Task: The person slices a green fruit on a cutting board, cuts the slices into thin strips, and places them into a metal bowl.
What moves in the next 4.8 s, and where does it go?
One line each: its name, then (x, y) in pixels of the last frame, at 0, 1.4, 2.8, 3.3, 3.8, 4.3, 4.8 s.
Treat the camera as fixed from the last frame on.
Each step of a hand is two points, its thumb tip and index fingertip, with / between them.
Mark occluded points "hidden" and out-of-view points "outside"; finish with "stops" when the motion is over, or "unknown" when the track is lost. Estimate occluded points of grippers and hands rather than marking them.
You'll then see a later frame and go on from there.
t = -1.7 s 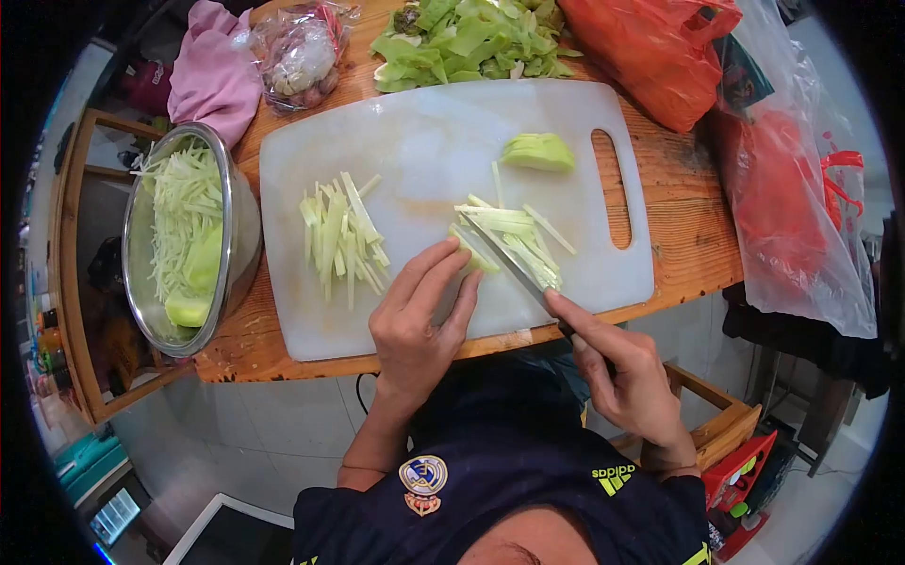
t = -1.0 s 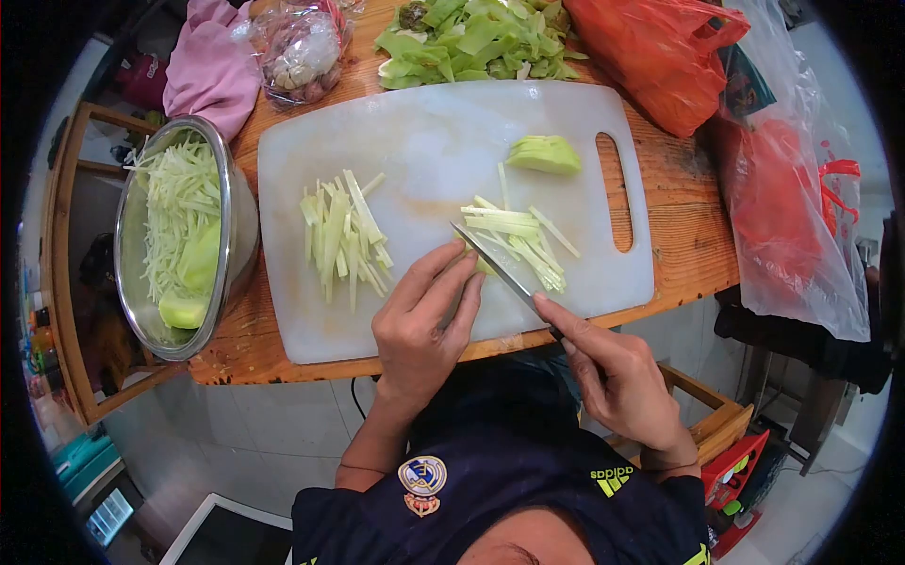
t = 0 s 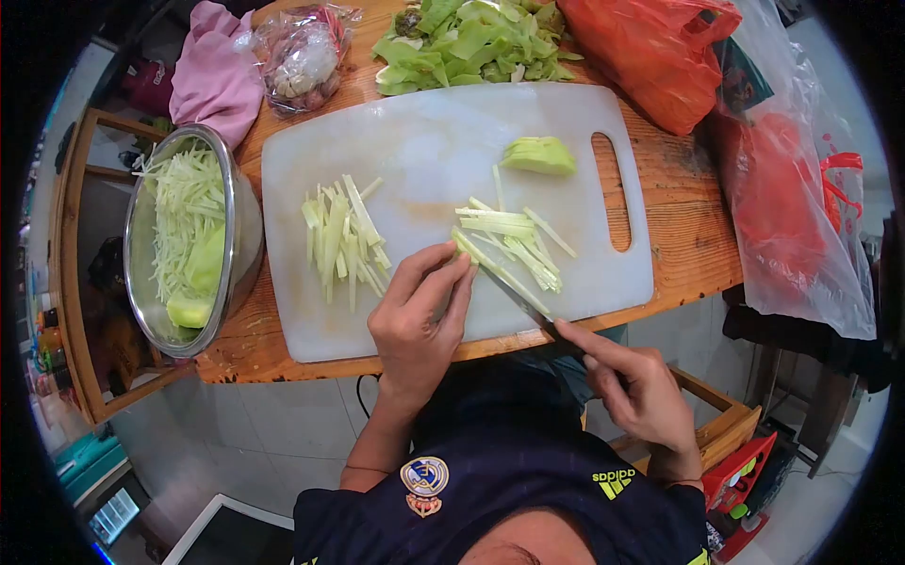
black-handled kitchen knife: (534, 314) (511, 297) (601, 276) (539, 284) (453, 233) (482, 238) (508, 255)
bunch of pale green fruit strips: (506, 246) (505, 245) (526, 247) (466, 243) (423, 244) (439, 249) (455, 245)
left hand: (465, 271)/(461, 253) (460, 271)/(460, 256) (464, 266)/(525, 201) (431, 252)/(466, 196) (341, 246)/(343, 196) (377, 243)/(393, 222) (417, 255)/(433, 235)
right hand: (593, 375)/(563, 321) (553, 363)/(524, 292) (614, 316)/(630, 287) (561, 317)/(565, 289) (507, 268)/(515, 245) (521, 265)/(524, 237) (542, 282)/(540, 252)

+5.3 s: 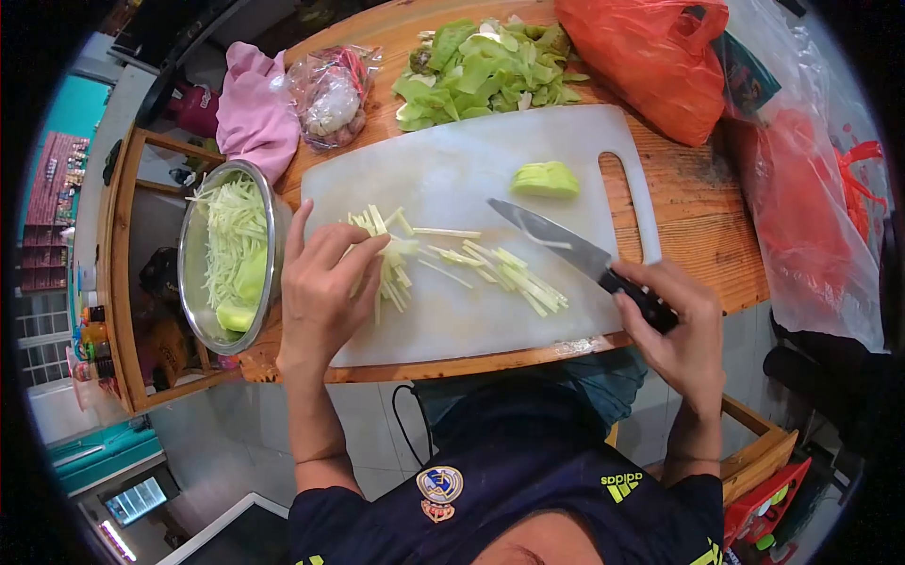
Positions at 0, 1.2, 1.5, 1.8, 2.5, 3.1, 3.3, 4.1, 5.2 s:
black-handled kitchen knife: (587, 258) (601, 333) (594, 322) (596, 296) (577, 277) (539, 263) (549, 251) (559, 255) (560, 264)
bunch of pale green fruit strips: (509, 273) (516, 288) (519, 287) (505, 275) (443, 268) stops
heap of thin green shreds: (232, 229) (232, 229) (232, 229) (232, 229) (232, 229) (232, 229) (232, 229) (239, 222) (227, 250)
left hand: (372, 264)/(380, 245) (500, 291)/(510, 266) (490, 286)/(500, 274) (479, 270)/(478, 267) (430, 290)/(432, 236) (294, 266)/(280, 246) (197, 224)/(189, 231) (244, 246)/(217, 220) (236, 219)/(229, 208)
right hand: (624, 300)/(622, 269) (631, 366)/(626, 337) (627, 353)/(622, 328) (639, 333)/(630, 310) (610, 317)/(611, 290) (581, 311)/(573, 281) (593, 301)/(587, 274) (604, 300)/(597, 274) (603, 308)/(597, 285)

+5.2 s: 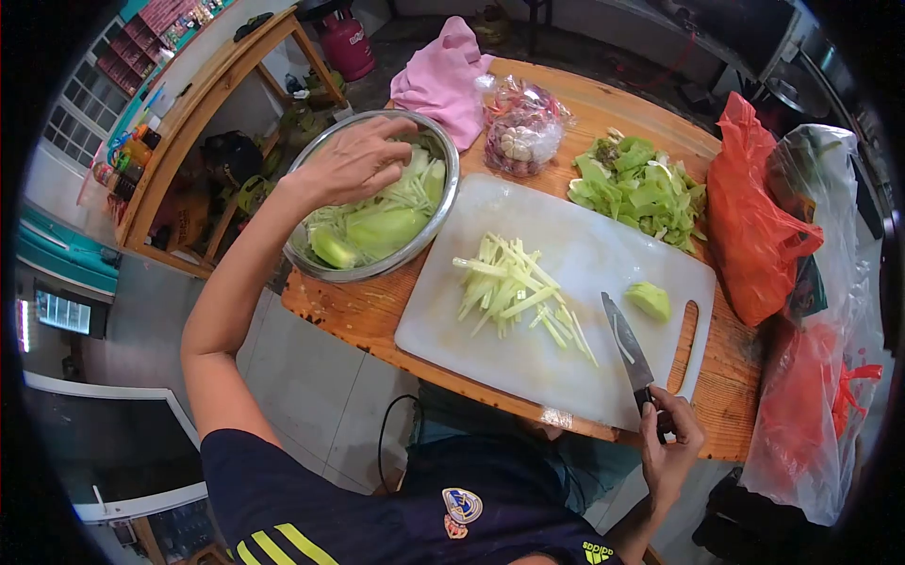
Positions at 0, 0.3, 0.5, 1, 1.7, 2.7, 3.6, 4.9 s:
black-handled kitchen knife: (635, 364) (627, 363) (627, 365) (623, 378) (622, 375) (613, 374) (610, 375) (605, 366)
large peeled green fruit piece: (419, 160) (419, 160) (410, 166) (407, 154) (391, 156) (397, 174) (397, 174) (368, 147)
heap of thin green shreds: (379, 185) (364, 201) (360, 205) (354, 208) stops
left hand: (404, 167)/(400, 152) (394, 185)/(374, 163) (403, 192)/(408, 143) (413, 176)/(378, 155) (399, 173)/(396, 157) (360, 178)/(370, 150) (390, 154)/(382, 154) (365, 139)/(369, 144)
right hand: (648, 410)/(653, 391) (639, 410)/(646, 390) (638, 411)/(646, 392) (635, 421)/(643, 403) (634, 417)/(642, 397) (628, 413)/(633, 396) (624, 415)/(631, 395) (621, 406)/(626, 386)

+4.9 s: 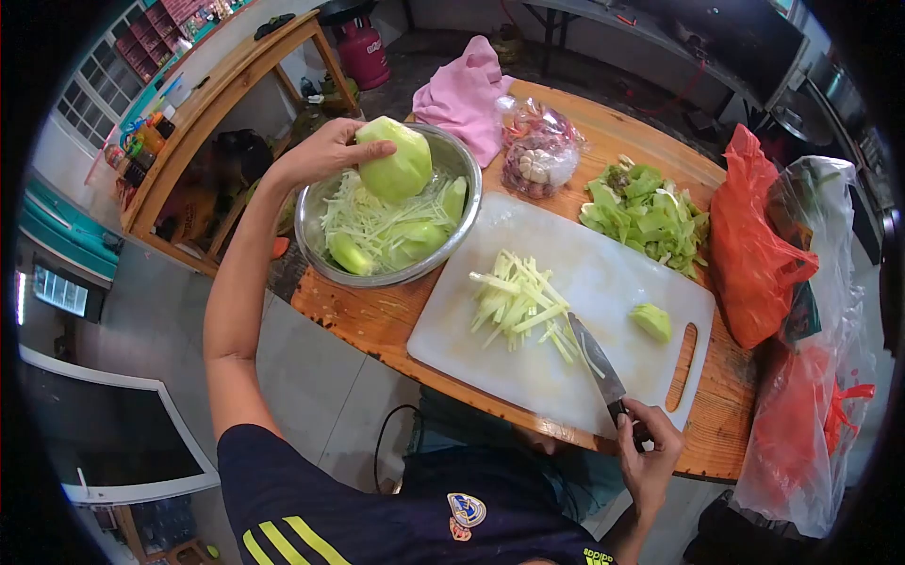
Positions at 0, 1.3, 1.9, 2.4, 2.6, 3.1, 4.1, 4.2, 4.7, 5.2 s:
black-handled kitchen knife: (608, 381) (592, 368) (599, 366) (602, 370) (602, 371) (599, 375) (593, 379) (595, 381) (594, 374) (600, 378)
large peeled green fruit piece: (394, 158) (403, 240) (409, 247) stops
peeled green fruit half: (417, 239) hidden hidden (416, 210) (412, 206) (407, 201) stops
heap of thin green shreds: (369, 218) (369, 218) (400, 183) (393, 177) (364, 212) (366, 195) (378, 186) (376, 185) (383, 191) (383, 191)
left hand: (393, 150)/(393, 155) (395, 223)/(391, 227) (392, 239)/(416, 203) (402, 245)/(421, 217) (395, 223)/(407, 184) (395, 158)/(401, 145) (364, 237)/(378, 163) (363, 231)/(383, 171) (336, 228)/(375, 162) (365, 169)/(363, 160)
right hand: (622, 420)/(628, 401) (610, 408)/(614, 389) (615, 406)/(621, 386) (618, 407)/(623, 388) stops

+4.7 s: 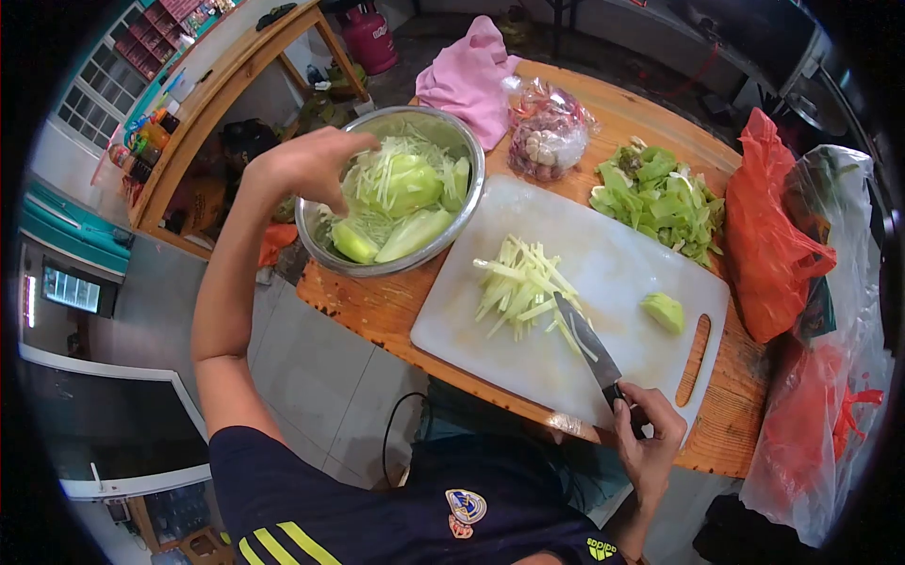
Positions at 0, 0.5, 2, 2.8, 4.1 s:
black-handled kitchen knife: (602, 366) (609, 370) (631, 367) (608, 399) (610, 328)
bunch of pale green fruit strips: (563, 323) (563, 323) (563, 323) (566, 340) (565, 265)
left hand: (337, 216)/(375, 147) (365, 155)/(364, 146) (379, 174)/(398, 158) (550, 333)/(582, 319) (567, 306)/(612, 303)
right hand: (618, 406)/(624, 386) (625, 407)/(629, 389) (638, 405)/(649, 386) (619, 432)/(625, 414) (613, 369)/(620, 344)

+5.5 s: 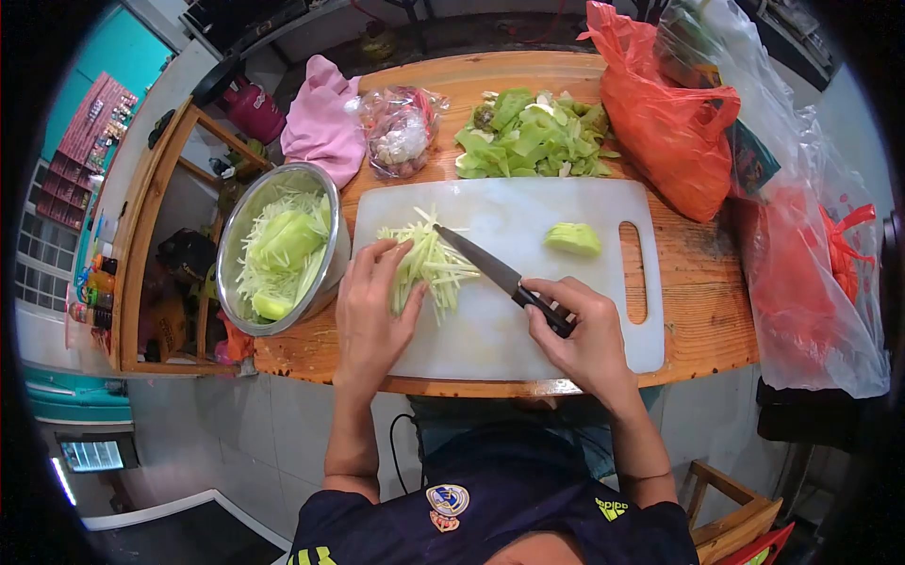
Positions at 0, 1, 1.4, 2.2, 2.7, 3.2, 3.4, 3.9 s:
black-handled kitchen knife: (505, 278) (666, 313) (660, 304) (645, 301) (642, 297) (606, 313) (640, 299) (660, 297)
bunch of pale green fruit strips: (441, 263) (488, 249) stops
left hand: (420, 286)/(410, 242) (566, 257)/(603, 219) (581, 240)/(588, 218) (552, 251)/(576, 221) (563, 239)/(570, 211) (535, 291)/(570, 285) (531, 277)/(557, 269) (543, 255)/(590, 244)
right hand: (531, 312)/(527, 281) (669, 353)/(669, 334) (664, 339)/(665, 320) (672, 324)/(658, 323) (670, 316)/(644, 320) (636, 327)/(613, 300) (666, 318)/(652, 288) (682, 319)/(670, 289)

